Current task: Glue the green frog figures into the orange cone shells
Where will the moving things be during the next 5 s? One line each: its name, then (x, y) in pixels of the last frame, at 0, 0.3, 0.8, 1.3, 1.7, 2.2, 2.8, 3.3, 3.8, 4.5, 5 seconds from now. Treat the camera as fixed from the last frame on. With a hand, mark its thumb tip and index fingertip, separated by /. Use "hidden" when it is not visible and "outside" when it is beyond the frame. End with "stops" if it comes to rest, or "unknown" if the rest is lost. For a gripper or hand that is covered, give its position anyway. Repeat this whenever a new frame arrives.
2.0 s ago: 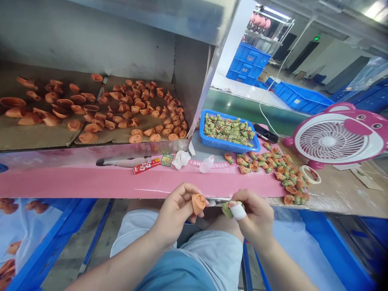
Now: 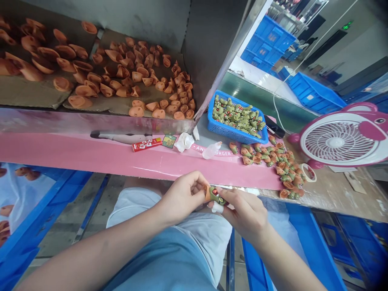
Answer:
orange cone shell: (207, 194) (210, 190) (213, 194) (213, 196) (213, 195) (213, 195) (213, 195) (212, 195) (214, 197) (212, 189) (212, 187)
green frog figure: (216, 196) (220, 191) (224, 194) (224, 197) (224, 195) (224, 196) (224, 196) (222, 196) (222, 198) (221, 193) (222, 196)
left hand: (215, 191)/(211, 191) (213, 188)/(213, 189) (217, 190)/(216, 192) (219, 192)/(218, 196) (216, 191)/(218, 194) (217, 193)/(217, 195) (216, 193)/(219, 196) (215, 193)/(221, 196) (215, 194)/(221, 196) (209, 194)/(215, 189) (215, 195)/(210, 174)
right hand: (214, 202)/(217, 192) (221, 201)/(221, 188) (225, 202)/(225, 191) (224, 204)/(225, 195) (224, 203)/(227, 194) (225, 205)/(226, 195) (224, 203)/(226, 193) (227, 203)/(224, 192) (226, 206)/(224, 195) (226, 193)/(227, 199) (223, 204)/(223, 193)

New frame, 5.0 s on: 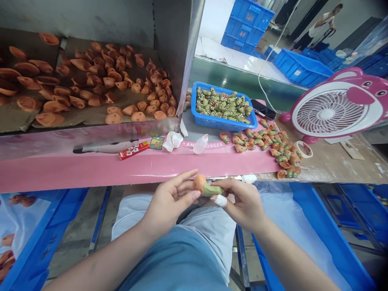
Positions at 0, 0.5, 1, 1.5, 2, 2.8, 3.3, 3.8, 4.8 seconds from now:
orange cone shell: (200, 183) (201, 183) (201, 183) (204, 169) (232, 147) stops
green frog figure: (212, 190) (211, 190) (211, 188) (211, 172) (235, 152) stops
clear plastic glue bottle: (201, 145) (201, 145) (201, 145) (201, 145) (201, 145) (209, 142) (226, 141) (275, 175) (262, 226)
left hand: (203, 191)/(198, 170) (207, 190)/(202, 173) (205, 187)/(202, 172) (198, 181)/(193, 167) (117, 123)/(118, 113) unknown
right hand: (213, 198)/(212, 187) (213, 196)/(213, 191) (212, 194)/(213, 191) (217, 176)/(216, 173) (209, 157)/(218, 144) (200, 150)/(205, 141) (214, 148)/(218, 142) (249, 182)/(250, 171) (239, 231)/(252, 202)

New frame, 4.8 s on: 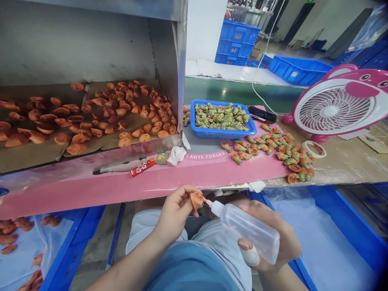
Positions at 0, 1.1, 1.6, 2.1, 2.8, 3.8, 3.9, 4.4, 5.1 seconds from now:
clear plastic glue bottle: (249, 230) hidden hidden (265, 227) (247, 225) (243, 217) (239, 216) (240, 212) (235, 212)

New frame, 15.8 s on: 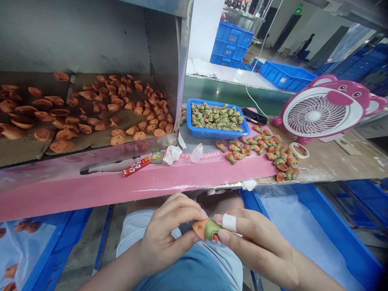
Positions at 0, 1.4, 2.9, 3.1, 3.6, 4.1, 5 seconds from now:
orange cone shell: (201, 229) (201, 229) (199, 214) (199, 213) (200, 202) (199, 204) (203, 209)
green frog figure: (212, 230) (212, 226) (206, 211) (209, 213) (210, 206) (208, 209) (216, 217)
left hand: (199, 234)/(211, 222) (204, 224)/(209, 219) (201, 215)/(203, 206) (200, 209)/(203, 205) (203, 212)/(201, 193) (203, 210)/(200, 195) (200, 219)/(209, 201)
right hand: (230, 243)/(216, 237) (227, 236)/(223, 229) (220, 222)/(209, 211) (216, 223)/(209, 208) (212, 205)/(218, 210) (211, 205)/(219, 212) (213, 230)/(215, 211)

